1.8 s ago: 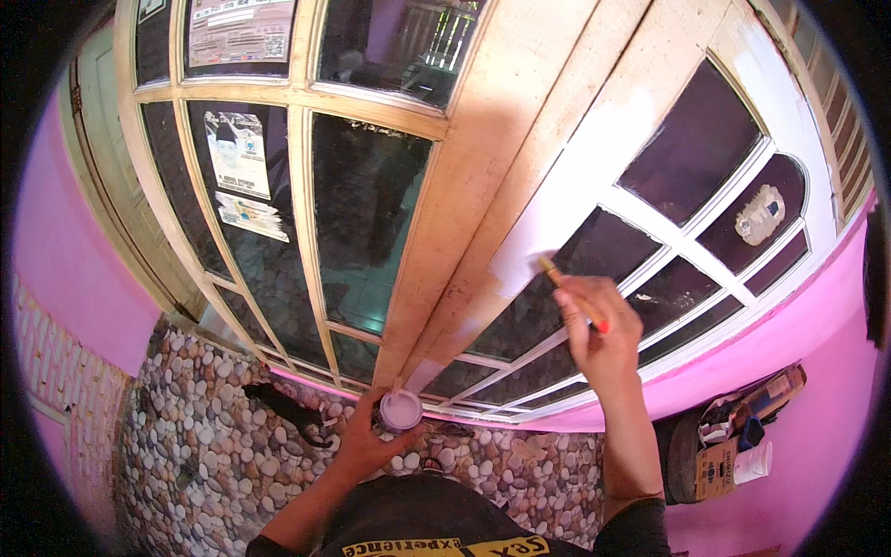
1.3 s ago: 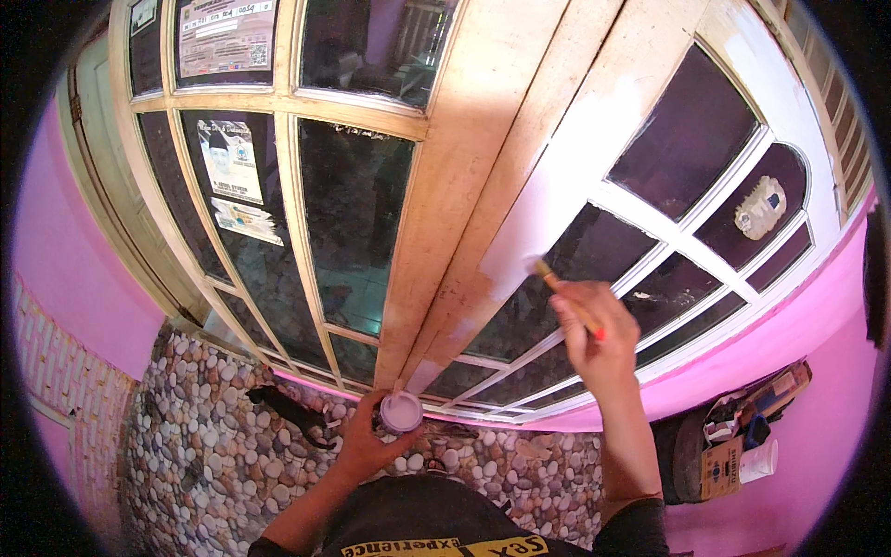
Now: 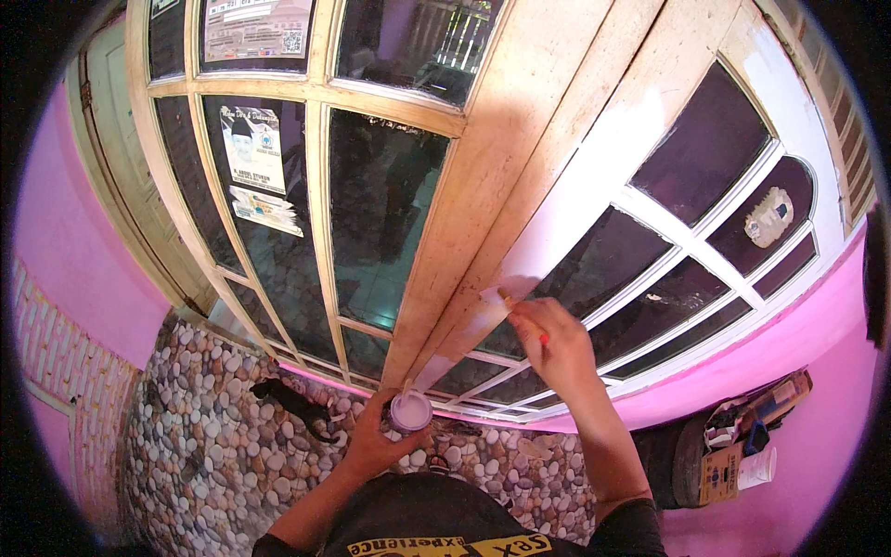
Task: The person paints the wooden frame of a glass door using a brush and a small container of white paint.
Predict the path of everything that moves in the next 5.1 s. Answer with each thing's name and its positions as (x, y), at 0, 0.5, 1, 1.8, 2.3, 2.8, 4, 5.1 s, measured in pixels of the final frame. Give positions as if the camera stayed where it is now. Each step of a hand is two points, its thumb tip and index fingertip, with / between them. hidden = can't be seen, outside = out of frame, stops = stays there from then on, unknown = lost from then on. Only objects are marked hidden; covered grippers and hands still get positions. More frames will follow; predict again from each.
wooden paintbrush with red tip: (515, 312) (530, 295) (553, 290) (493, 396) (490, 383) (512, 376) (527, 394) (519, 328)
small plastic cup of paint: (411, 411) (403, 407) (385, 404) (413, 391) (440, 388) (438, 386) (436, 377) (405, 380)
left hand: (427, 436)/(396, 391) (420, 431)/(393, 387) (402, 431)/(377, 384) (428, 414)/(404, 366) (456, 409)/(435, 367) (456, 406)/(434, 366) (450, 399)/(437, 356) (411, 413)/(417, 363)
right hand: (524, 320)/(524, 309) (527, 307)/(531, 296) (545, 300)/(547, 296) (499, 399)/(502, 390) (483, 383)/(491, 378) (520, 367)/(524, 368) (544, 410)/(535, 396) (501, 353)/(529, 336)

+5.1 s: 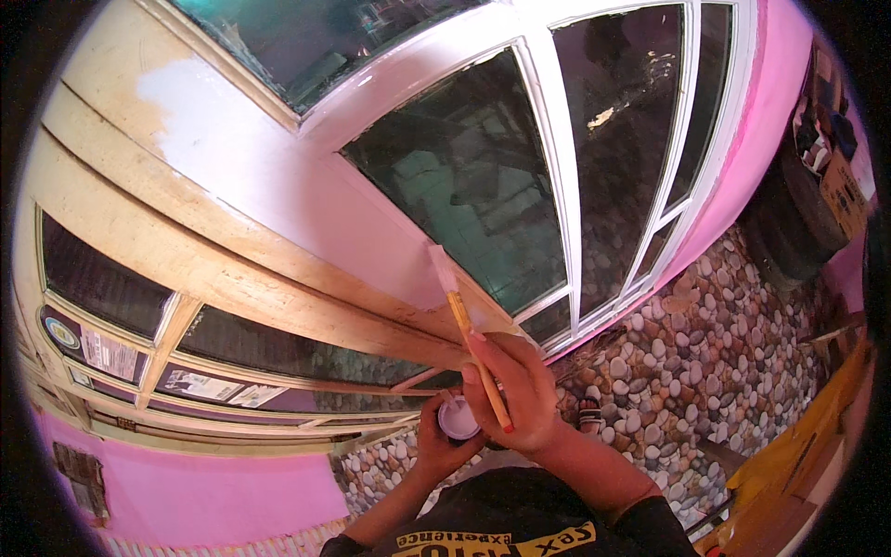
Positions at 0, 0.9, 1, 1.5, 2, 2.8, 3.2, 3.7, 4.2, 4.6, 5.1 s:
wooden paintbrush with red tip: (466, 331) (460, 333) (461, 335) (470, 342) (470, 344) (465, 340) (478, 352) (489, 355) (497, 355) (491, 354) (487, 362)
right hand: (475, 368)/(480, 336) (468, 374)/(472, 340) (466, 372)/(470, 339) (470, 373)/(474, 339) (469, 373)/(476, 339) (465, 369)/(470, 334) (485, 381)/(491, 349) (494, 378)/(500, 351) (500, 375)/(504, 350) (490, 382)/(494, 354) (488, 384)/(492, 358)

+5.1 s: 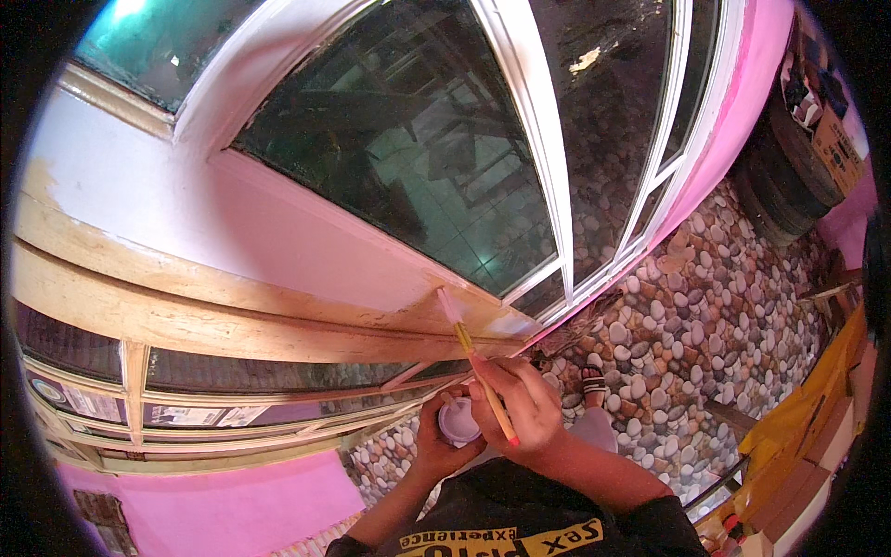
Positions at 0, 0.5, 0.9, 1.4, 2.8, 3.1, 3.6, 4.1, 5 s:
wooden paintbrush with red tip: (475, 361) (484, 354) (505, 350) (535, 402) (538, 394) (567, 383) (553, 357) (498, 349) (496, 353)
small plastic cup of paint: (459, 421) (461, 419) (464, 411) (497, 378) (501, 366) (503, 364) (487, 369) (466, 392) (459, 400)
left hand: (490, 442)/(453, 396) (492, 439)/(455, 399) (493, 430)/(458, 389) (521, 398)/(487, 355) (530, 388)/(497, 338) (526, 384)/(498, 339) (512, 382)/(479, 344) (493, 408)/(460, 369) (486, 415)/(456, 377)
right hand: (479, 385)/(480, 358) (489, 377)/(491, 349) (504, 373)/(509, 346) (534, 411)/(542, 397) (532, 401)/(542, 390) (573, 381)/(575, 378) (572, 359)/(565, 352) (499, 374)/(506, 355) (491, 375)/(499, 351)

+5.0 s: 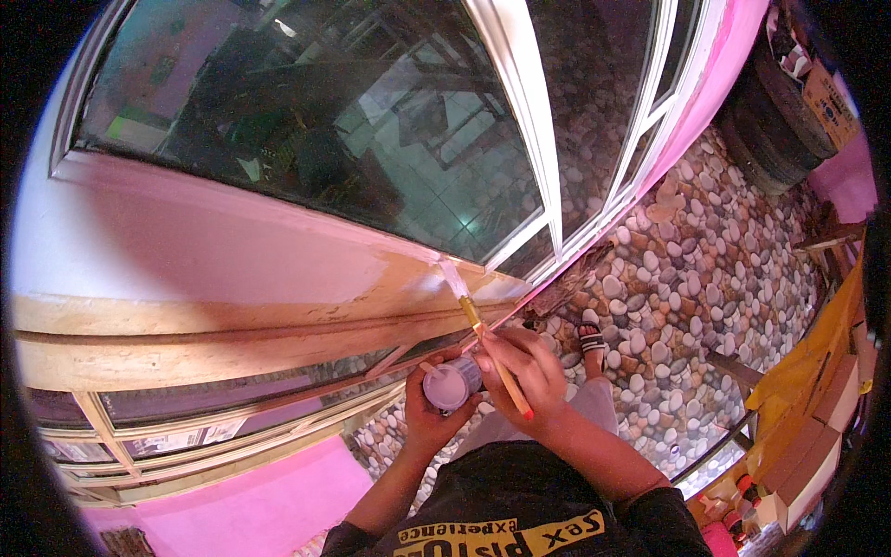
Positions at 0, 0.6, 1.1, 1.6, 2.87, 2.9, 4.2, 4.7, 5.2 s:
wooden paintbrush with red tip: (482, 334) (481, 330) (490, 329) (500, 324) (508, 316) (509, 317) (499, 318) (490, 322) (471, 323)
right hand: (479, 359)/(485, 333) (484, 354)/(489, 333) (490, 350)/(495, 327) (498, 341)/(506, 321) (505, 335)/(511, 312) (506, 335)/(512, 312) (496, 335)/(500, 315) (489, 340)/(492, 317) (476, 345)/(476, 322)

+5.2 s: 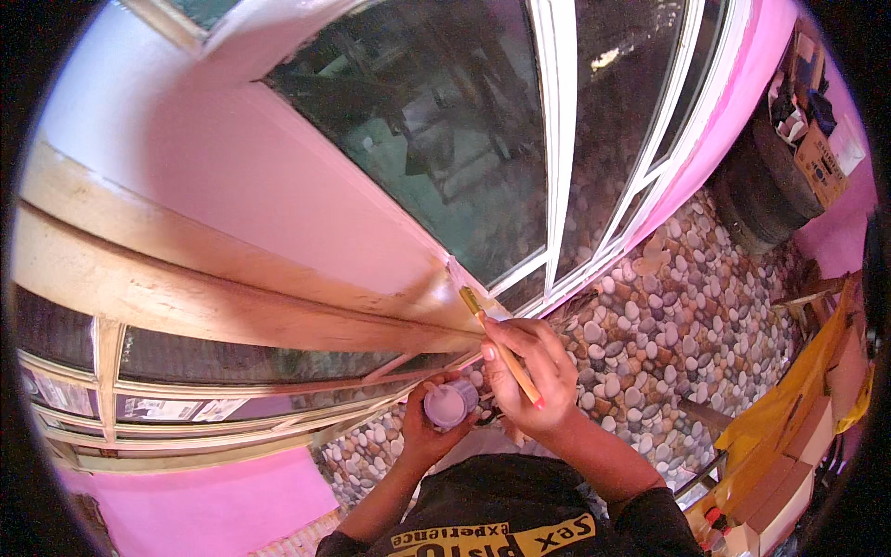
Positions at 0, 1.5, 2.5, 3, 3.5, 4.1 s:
wooden paintbrush with red tip: (490, 326) (563, 224) (478, 89) (563, 91) (651, 53) (665, 55)
small plastic cup of paint: (447, 404) (473, 406) (467, 430) (468, 423) (471, 424) (479, 427)
left hand: (476, 418)/(442, 381) (503, 417)/(462, 385) (501, 429)/(455, 411) (504, 426)/(459, 411) (506, 428)/(459, 407) (509, 428)/(466, 407)
right hand: (491, 345)/(495, 324) (623, 268)/(596, 206) (526, 72)/(486, 65) (629, 88)/(589, 73) (688, 69)/(650, 53) (708, 67)/(660, 42)

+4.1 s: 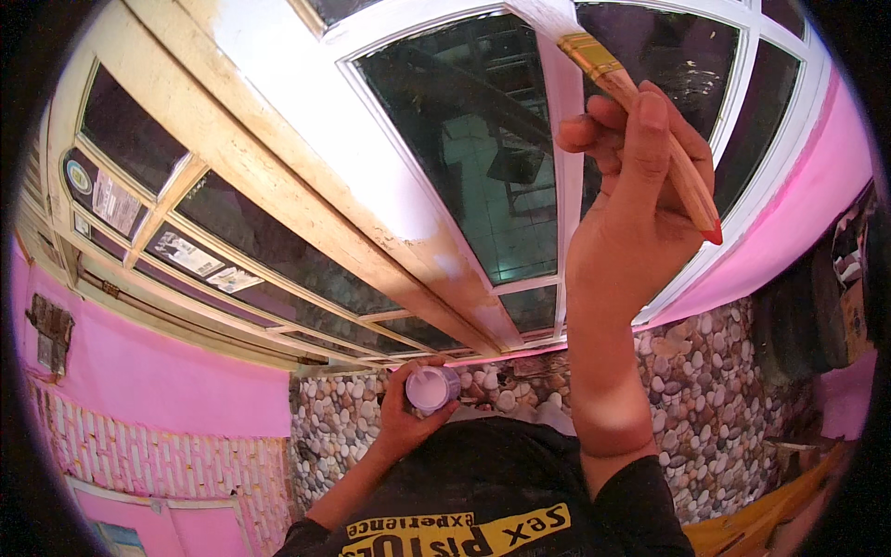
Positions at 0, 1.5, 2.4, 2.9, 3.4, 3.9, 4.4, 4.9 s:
wooden paintbrush with red tip: (624, 95) (636, 87) (612, 92) (555, 87) (499, 134) (477, 82) (503, 80) (408, 332)
small plastic cup of paint: (430, 389) (429, 362) (428, 366) (415, 372) (418, 372) (414, 364) (411, 358) (410, 331)
left hand: (455, 405)/(427, 365) (455, 375)/(426, 342) (452, 381)/(422, 344) (438, 388)/(411, 350) (440, 392)/(417, 350) (439, 386)/(411, 341) (434, 378)/(406, 335) (429, 356)/(401, 309)
right hand: (652, 104)/(633, 87) (650, 90)/(651, 85) (637, 100)/(634, 91) (569, 97)/(588, 88) (503, 165)/(539, 122) (473, 97)/(512, 73) (497, 105)/(540, 82) (402, 333)/(414, 319)

